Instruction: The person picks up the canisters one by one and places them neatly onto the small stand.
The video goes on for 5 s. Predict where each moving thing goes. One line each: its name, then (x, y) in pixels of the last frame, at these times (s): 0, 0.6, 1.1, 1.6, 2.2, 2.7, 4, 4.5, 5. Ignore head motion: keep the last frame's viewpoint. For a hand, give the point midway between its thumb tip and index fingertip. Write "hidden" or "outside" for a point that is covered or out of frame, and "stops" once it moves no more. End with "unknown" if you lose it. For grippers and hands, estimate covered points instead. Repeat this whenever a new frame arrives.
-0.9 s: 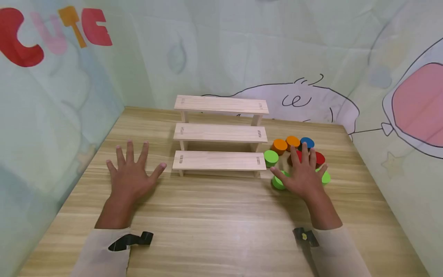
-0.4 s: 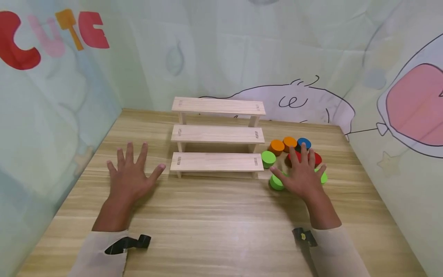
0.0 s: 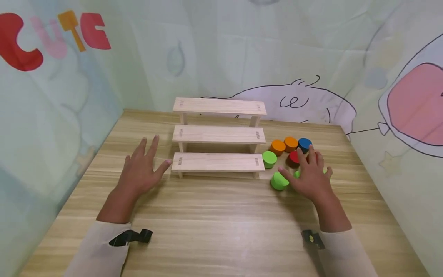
green round canister: (321, 178) (321, 178) (321, 178) (321, 178) (320, 178) (321, 179) (313, 146) (288, 129) (260, 108)
left hand: (158, 146) (169, 140) (170, 142) stops
right hand: (280, 158) (300, 162) (307, 166) (308, 174) (309, 180) (311, 180) (302, 146) (278, 129) (252, 111)

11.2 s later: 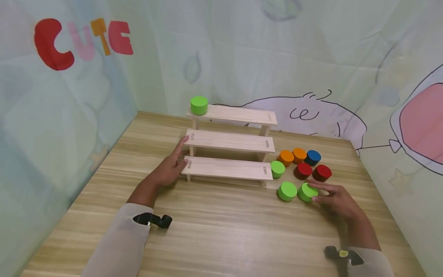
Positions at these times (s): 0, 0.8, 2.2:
green round canister: (307, 192) (307, 191) (294, 138)
right hand: (299, 189) (300, 189) (290, 138)

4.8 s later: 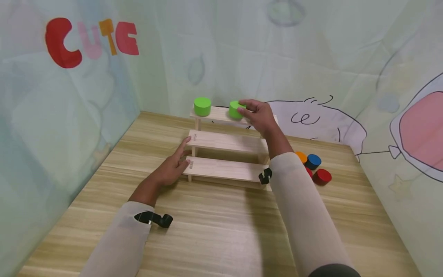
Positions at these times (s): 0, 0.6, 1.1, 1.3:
right hand: (229, 107) (230, 110) (236, 105) (242, 102)

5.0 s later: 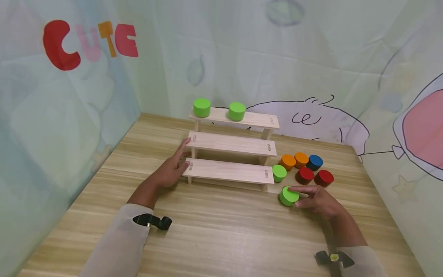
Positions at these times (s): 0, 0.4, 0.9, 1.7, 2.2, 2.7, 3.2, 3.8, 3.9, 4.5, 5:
green round canister: (289, 196) (288, 196) (290, 193) (296, 179) (297, 170) (293, 149) (287, 123) (275, 108) (274, 109) (269, 114) (269, 115)
right hand: (282, 196) (281, 195) (283, 190) (291, 176) (292, 167) (288, 147) (281, 121) (269, 106) (267, 108) (261, 113) (261, 114)

